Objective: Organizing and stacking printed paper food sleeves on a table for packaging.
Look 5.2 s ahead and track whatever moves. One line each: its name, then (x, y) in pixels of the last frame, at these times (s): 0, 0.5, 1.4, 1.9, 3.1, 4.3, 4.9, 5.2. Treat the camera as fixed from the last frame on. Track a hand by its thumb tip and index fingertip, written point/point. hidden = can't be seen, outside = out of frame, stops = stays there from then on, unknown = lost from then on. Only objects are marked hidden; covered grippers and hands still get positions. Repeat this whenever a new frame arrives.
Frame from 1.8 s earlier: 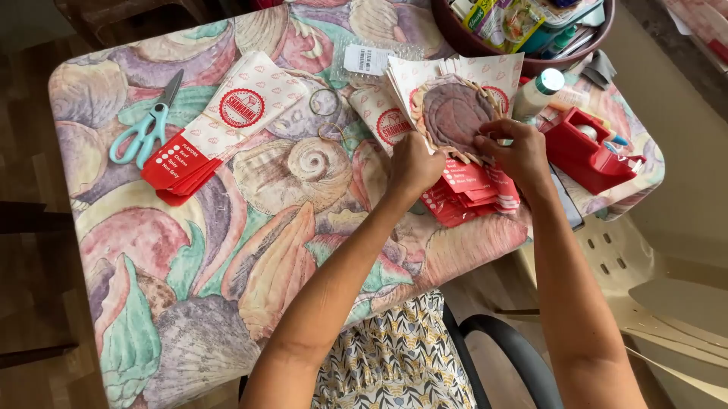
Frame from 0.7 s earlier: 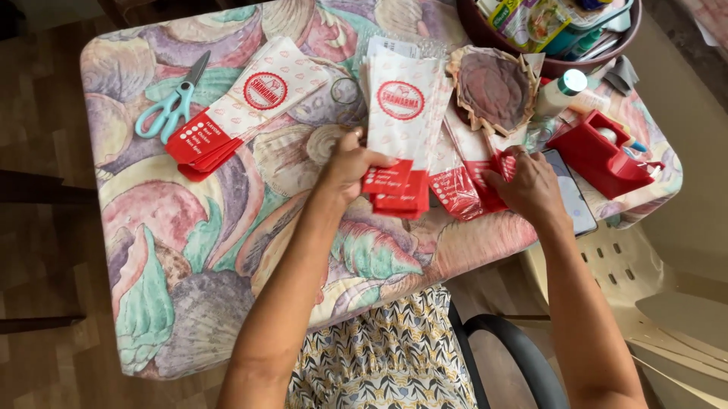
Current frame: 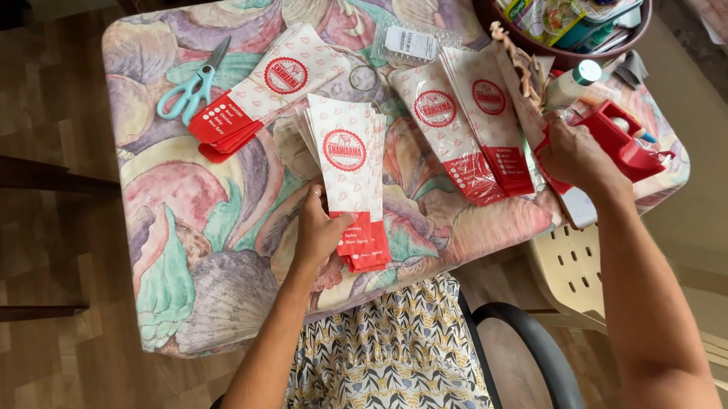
round brown fabric pad with frilled edge: (518, 68) (506, 82) (508, 79) (507, 79) (514, 78) (453, 119) stops
stack of red and white shawarma sleeves: (349, 180) (352, 180) (352, 181) (351, 182) (437, 149) (398, 184) (199, 225) (200, 235)
stack of red and white shawarma sleeves: (532, 123) (492, 129) (505, 126) (504, 122) (513, 131) hidden hidden hidden
left hand: (353, 212)/(335, 200) (357, 209)/(342, 191) (358, 212)/(343, 193) (357, 212)/(343, 190) (442, 181)/(405, 135) (412, 197)/(382, 183) (195, 261)/(157, 238) (189, 268)/(119, 246)
right hand: (555, 146)/(545, 134) (494, 178)/(506, 147) (522, 180)/(543, 125) (537, 136)/(539, 133) (525, 148)/(536, 147) (394, 231)/(406, 213) (349, 248)/(347, 239) (396, 204)/(395, 193)

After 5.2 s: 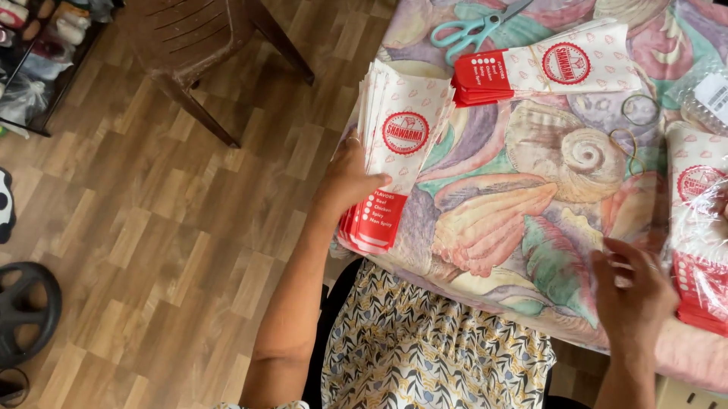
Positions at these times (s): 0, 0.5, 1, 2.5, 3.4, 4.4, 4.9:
single red and white shawarma sleeve: hidden (434, 169) (510, 192) (555, 209) (590, 213) (603, 216) (603, 216)
single red and white shawarma sleeve: hidden (401, 160) (475, 180) (501, 189) (495, 190) (527, 200) (529, 197)
left hand: (389, 179)/(351, 128) (459, 224)/(436, 174) (510, 236)/(505, 202) (523, 289)/(524, 287) (490, 269)/(495, 259) (491, 289)/(497, 282) (499, 274)/(504, 271)
right hand: (601, 251)/(609, 240) (620, 261)/(621, 257) (492, 278)/(507, 252) (537, 291)/(543, 295) (556, 290)/(558, 278) (506, 294)/(511, 290) (511, 281)/(516, 284)

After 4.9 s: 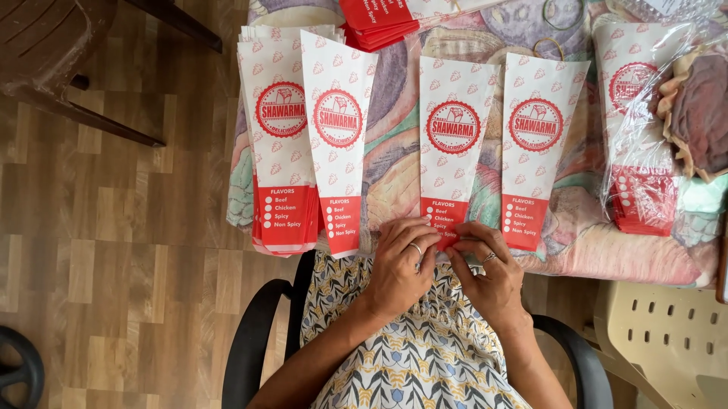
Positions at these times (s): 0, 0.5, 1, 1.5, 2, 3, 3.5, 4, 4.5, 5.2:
single red and white shawarma sleeve: (533, 149) (533, 149) (554, 161) stops
single red and white shawarma sleeve: (450, 151) (452, 151) (491, 156) stops
single red and white shawarma sleeve: (338, 143) (338, 143) (338, 143) (337, 146) (402, 146) (444, 151) stops
single red and white shawarma sleeve: hidden hidden hidden hidden hidden hidden hidden hidden (278, 138) (391, 151)
left hand: (436, 242)/(440, 239) (426, 242)/(441, 232) (465, 248)/(484, 236) (381, 224)/(390, 179) (434, 231)/(465, 183) (433, 256)/(432, 246) (431, 253)/(430, 249) (414, 245)/(426, 242) (299, 206)/(279, 173) (392, 237)/(400, 198)
right hand: (449, 247)/(455, 248) (471, 247)/(464, 240) (532, 252)/(533, 235) (518, 253)/(523, 238) (472, 249)/(474, 230) (445, 262)/(443, 250) (444, 255)/(445, 252) (446, 251)/(444, 250) (446, 251)/(438, 237) (448, 253)/(439, 235)

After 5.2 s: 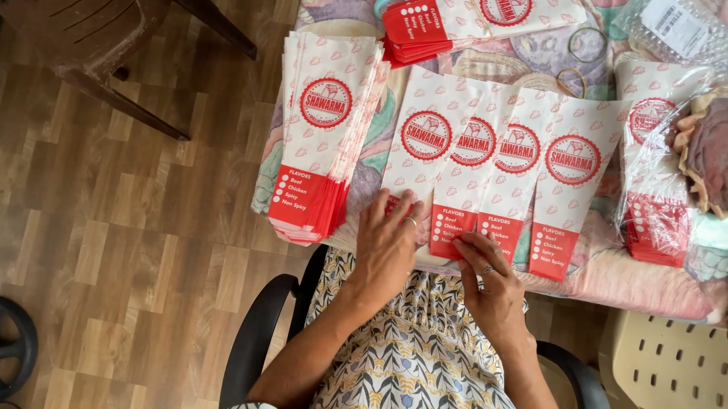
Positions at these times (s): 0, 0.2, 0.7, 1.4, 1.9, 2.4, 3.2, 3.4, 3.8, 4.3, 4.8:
single red and white shawarma sleeve: hidden hidden hidden hidden hidden hidden (325, 133) (325, 133) (338, 130) (344, 129) (347, 130)
left hand: (409, 241)/(421, 203) (408, 236)/(410, 197) (427, 224)/(427, 196) (395, 251)/(393, 246) (392, 237)/(398, 237) (396, 242)/(408, 239) (321, 201)/(318, 181) (320, 200)/(320, 181) (324, 200)/(328, 184) (348, 202)/(344, 186) (404, 212)/(403, 196)
right hand: (464, 260)/(456, 241) (466, 260)/(457, 241) (471, 262)/(458, 240) (406, 255)/(407, 250) (413, 245)/(414, 243) (417, 246)/(412, 240) (414, 249)/(409, 244) (415, 249)/(409, 244) (415, 250)/(407, 243) (416, 250)/(408, 245) (636, 232)/(676, 231)

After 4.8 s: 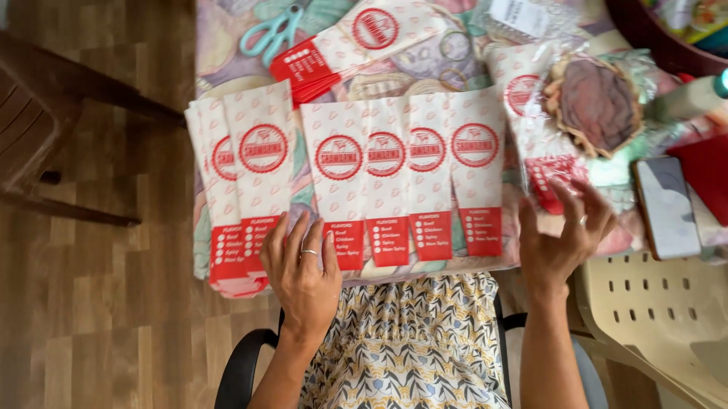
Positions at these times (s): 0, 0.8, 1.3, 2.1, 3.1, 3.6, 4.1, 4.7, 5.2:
round brown fabric pad with frilled edge: (595, 105) (618, 101) (621, 96) stops
plastic-wrapped pack of shawarma sleeves: (537, 127) (574, 111) (579, 116) stops
single red and white shawarma sleeve: (477, 170) (477, 170) (477, 170) (480, 164) (514, 159) stops
single red and white shawarma sleeve: (428, 175) (428, 175) (428, 175) (433, 170) (456, 165) (459, 166) stops
single red and white shawarma sleeve: (387, 180) (387, 180) (387, 180) (392, 173) (416, 170) stops
single red and white shawarma sleeve: (340, 183) (340, 183) (340, 183) (347, 179) (370, 175) stops
left hand: (327, 234)/(320, 221) (379, 229)/(371, 213) (381, 229)/(378, 217) (420, 230)/(398, 182) (446, 225)/(422, 178) (450, 225)/(425, 181) (476, 231)/(466, 199) (472, 227)/(460, 198) (380, 230)/(376, 212)
right hand: (528, 192)/(555, 182) (565, 160)/(611, 145) (520, 196)/(516, 181) (443, 242)/(433, 210) (474, 234)/(469, 201) (462, 242)/(462, 205) (530, 226)/(521, 204) (506, 235)/(507, 210) (442, 245)/(434, 223)

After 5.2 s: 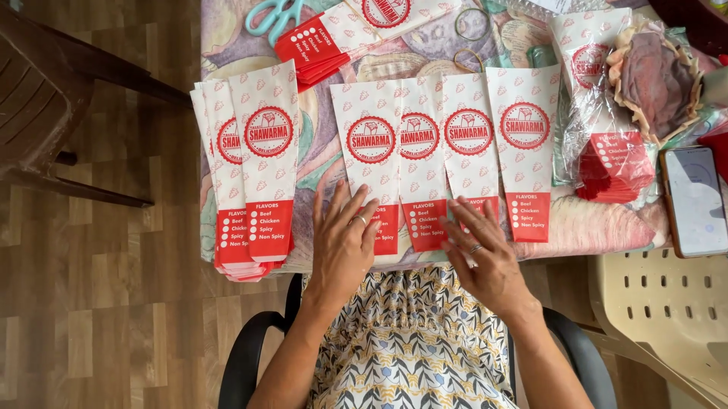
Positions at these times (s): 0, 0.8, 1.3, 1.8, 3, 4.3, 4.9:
single red and white shawarma sleeve: (270, 160) (270, 160) (263, 163) (270, 167) (332, 170) (339, 164) (343, 168)
left hand: (381, 225)/(377, 206) (386, 251)/(383, 219) (282, 224)/(264, 209) (283, 225)/(277, 214) (337, 265)/(336, 256) (333, 253)/(335, 236) (327, 254)/(335, 241)
right hand: (444, 242)/(437, 219) (417, 248)/(413, 227) (370, 262)/(365, 241) (369, 263)/(363, 243) (349, 270)/(343, 258) (364, 248)/(351, 245) (669, 169)/(677, 157)

